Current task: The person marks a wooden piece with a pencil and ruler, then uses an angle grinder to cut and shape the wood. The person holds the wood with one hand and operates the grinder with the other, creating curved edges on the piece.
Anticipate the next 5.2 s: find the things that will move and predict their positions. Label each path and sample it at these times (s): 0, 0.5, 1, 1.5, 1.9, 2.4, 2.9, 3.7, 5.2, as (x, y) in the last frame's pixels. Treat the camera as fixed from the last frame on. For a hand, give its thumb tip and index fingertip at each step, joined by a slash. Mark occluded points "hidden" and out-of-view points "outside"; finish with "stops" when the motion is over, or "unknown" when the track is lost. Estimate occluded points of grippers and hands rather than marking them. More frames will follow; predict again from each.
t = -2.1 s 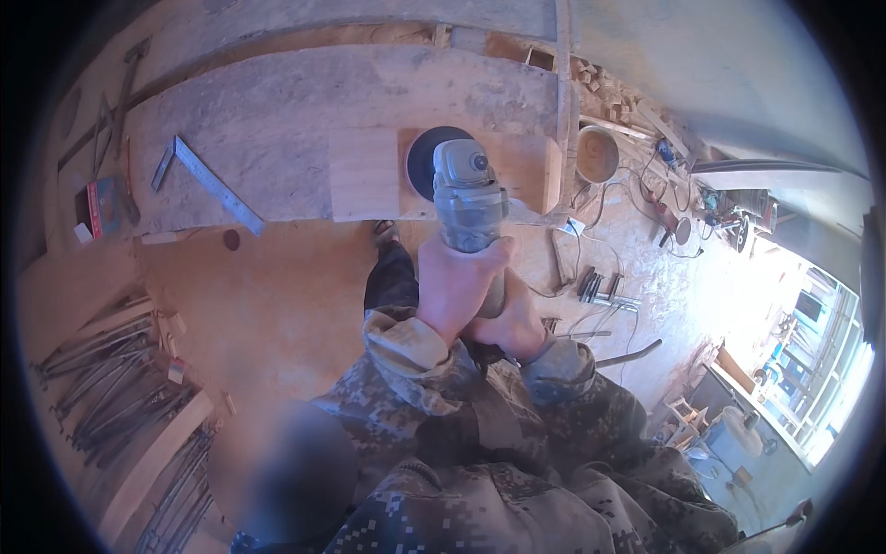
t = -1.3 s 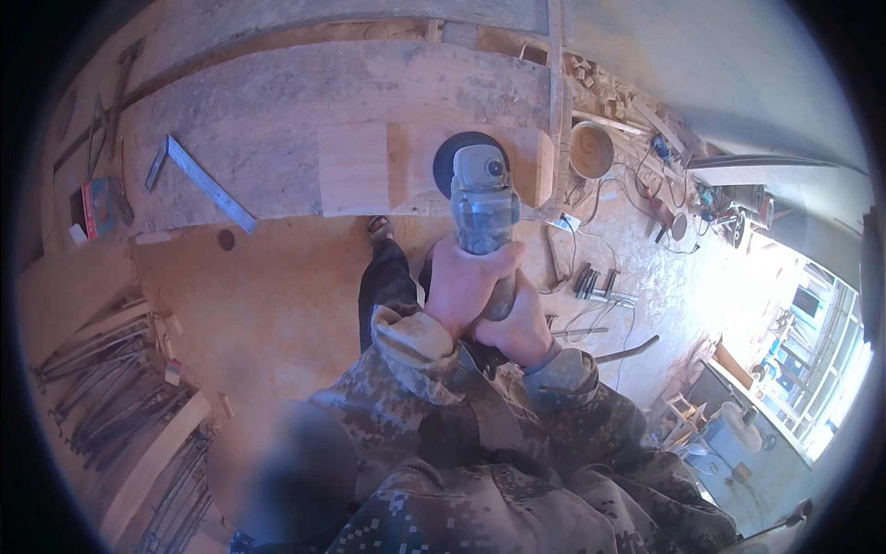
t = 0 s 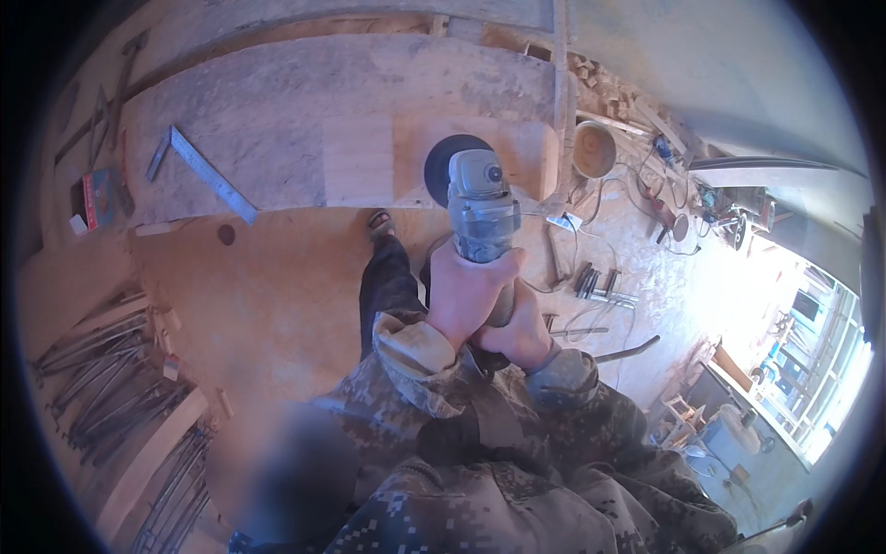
grey angle grinder: (483, 219) (458, 216) (499, 221) (459, 227) (475, 228) (463, 232) (474, 232) (474, 224) (459, 220)
left hand: (518, 254)/(506, 249) (495, 247)/(485, 240) (526, 259)/(519, 252) (498, 259)/(484, 249) (508, 260)/(498, 253) (501, 264)/(489, 256) (505, 267)/(496, 259) (507, 260)/(499, 255) (499, 251)/(489, 246)
right hand: (471, 332)/(477, 272) (450, 335)/(457, 269) (476, 327)/(490, 269) (454, 343)/(460, 281) (462, 338)/(470, 277) (457, 346)/(464, 284) (460, 344)/(468, 283) (462, 335)/(473, 274) (455, 337)/(461, 270)

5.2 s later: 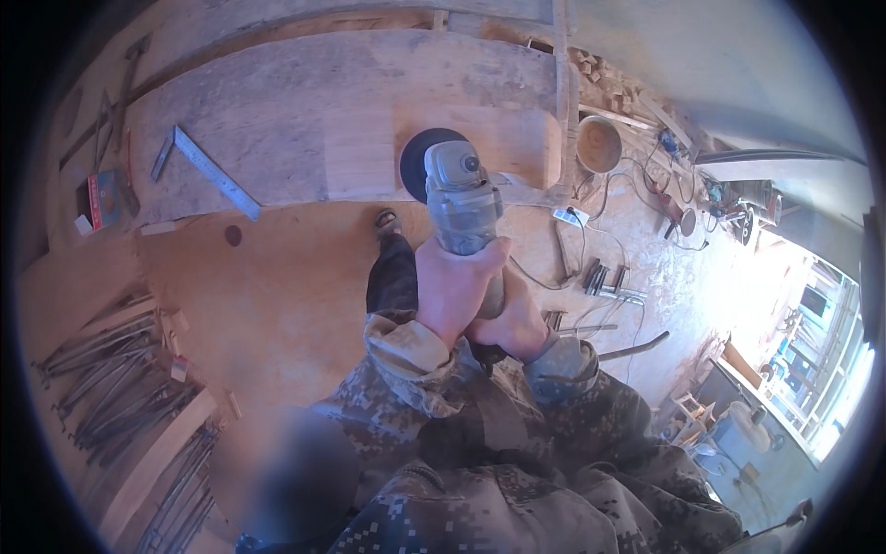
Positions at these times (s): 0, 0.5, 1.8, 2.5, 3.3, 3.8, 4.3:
grey angle grinder: (462, 211) (497, 213) (459, 182) (466, 173) (480, 201) (474, 229) (476, 197)
left hand: (504, 241)/(493, 236) (525, 247)/(517, 243) (501, 212)/(494, 210) (505, 204)/(498, 201) (515, 239)/(507, 238) (508, 257)/(500, 254) (511, 235)/(504, 233)
right hand: (460, 330)/(465, 263) (478, 322)/(489, 264) (460, 302)/(464, 240) (461, 291)/(470, 233) (462, 308)/(479, 255) (457, 324)/(470, 270) (454, 303)/(472, 249)

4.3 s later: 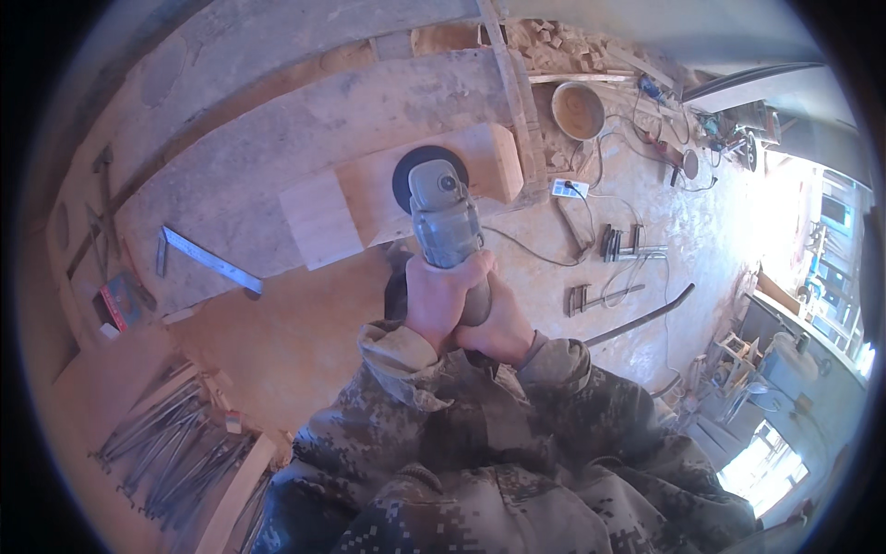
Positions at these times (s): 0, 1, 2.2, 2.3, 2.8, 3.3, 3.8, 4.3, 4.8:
grey angle grinder: (446, 226) (433, 220) (425, 206) (424, 223) (440, 265) (441, 263) (456, 270) (586, 257) (549, 245)
left hand: (486, 258)/(481, 255) (470, 252)/(472, 247) (466, 236)/(466, 233) (465, 252)/(465, 249) (480, 293)/(478, 288) (475, 296)/(474, 291) (497, 308)/(495, 298) (353, 266)/(314, 237) (300, 177)/(270, 179)
right hand: (449, 332)/(459, 272) (438, 326)/(450, 257) (432, 314)/(453, 239) (432, 328)/(450, 254) (445, 361)/(458, 294) (440, 365)/(453, 298) (454, 369)/(468, 304) (562, 327)/(555, 296) (540, 308)/(524, 283)

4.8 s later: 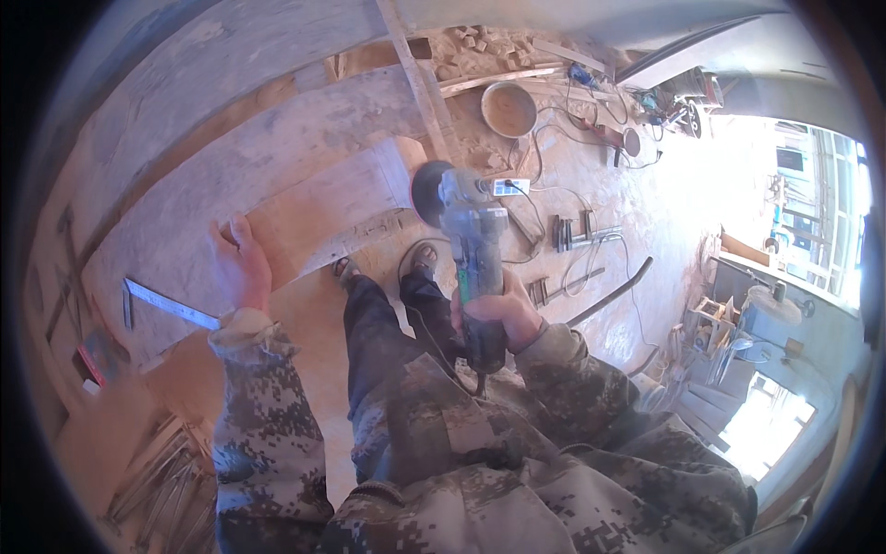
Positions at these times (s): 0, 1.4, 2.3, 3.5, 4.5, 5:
grey angle grinder: (473, 242) (472, 246) (479, 220) (467, 247) (462, 220) (478, 246)
left hand: (237, 216)/(213, 221) (217, 224)/(215, 233) stops
right hand: (473, 305)/(457, 283) (484, 313)/(460, 283) (496, 271)/(468, 256) (483, 320)/(465, 290) (474, 292)/(457, 261) (490, 319)/(476, 288)

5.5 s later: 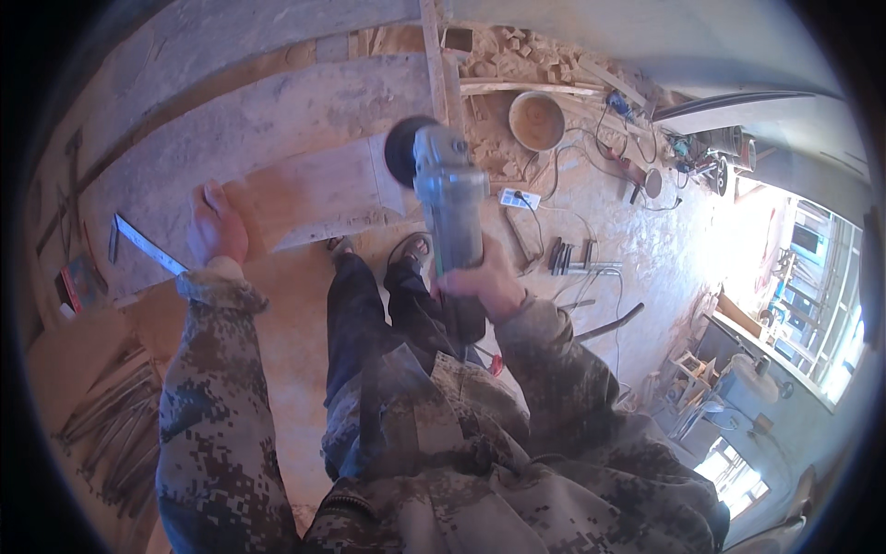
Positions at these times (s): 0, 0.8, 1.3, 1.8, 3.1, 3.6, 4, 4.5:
grey angle grinder: (450, 205) (481, 276) (480, 269) (465, 264) (458, 198) (487, 247) (515, 248) (533, 241)
curved wooden block: (310, 194) (317, 190) (315, 188) (311, 190) (326, 189) (322, 194) (312, 194) (341, 179)
left hand: (212, 182)/(211, 185) (210, 182)/(211, 185) (209, 180)/(211, 184) (207, 181)/(209, 183) (224, 181)/(203, 176) (205, 189)/(240, 194) (203, 181)/(241, 183) (266, 200)/(221, 163)
right hand: (442, 283)/(436, 247) (471, 352)/(462, 314) (464, 341)/(457, 308) (452, 339)/(448, 302) (449, 271)/(439, 233) (461, 311)/(454, 292) (490, 310)/(487, 286) (509, 297)/(508, 264)

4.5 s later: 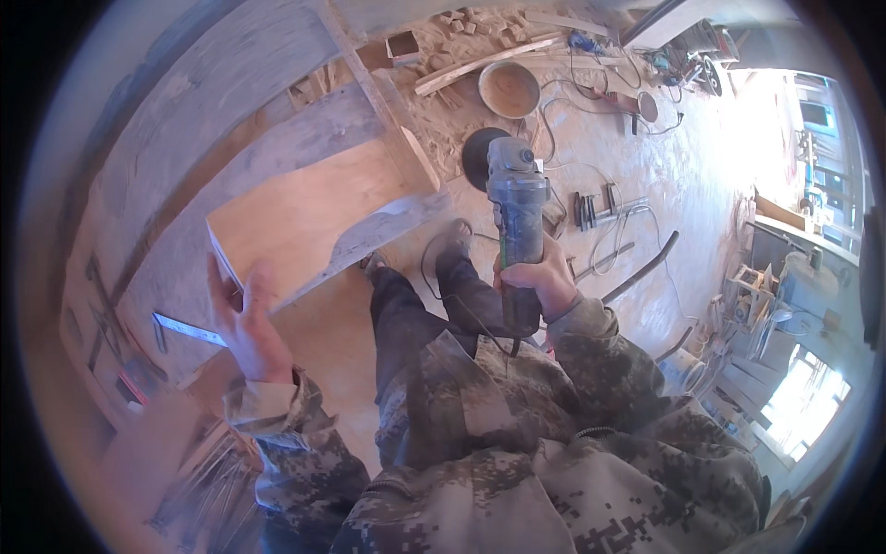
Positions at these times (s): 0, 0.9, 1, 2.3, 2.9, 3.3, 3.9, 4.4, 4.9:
grey angle grinder: (516, 211) (461, 201) (464, 202) (461, 190) (456, 184) (461, 181) (459, 183) (463, 189) (469, 198)
curved wooden block: (316, 222) (344, 193) (344, 192) (342, 194) (342, 193) (339, 194) (344, 192) (339, 194) (337, 195)
left hand: (256, 264)/(217, 246) (314, 208)/(224, 169) (315, 208)/(224, 169) (309, 213)/(224, 178) (314, 214)/(223, 176) (305, 216)/(224, 180) (313, 214)/(221, 176) (298, 214)/(229, 175) (295, 214)/(224, 179)
right hand: (510, 273)/(502, 241) (458, 264)/(449, 232) (460, 264)/(451, 233) (453, 255)/(452, 231) (450, 249)/(447, 226) (451, 246)/(450, 222) (449, 245)/(447, 221) (451, 251)/(451, 226) (459, 264)/(453, 232)

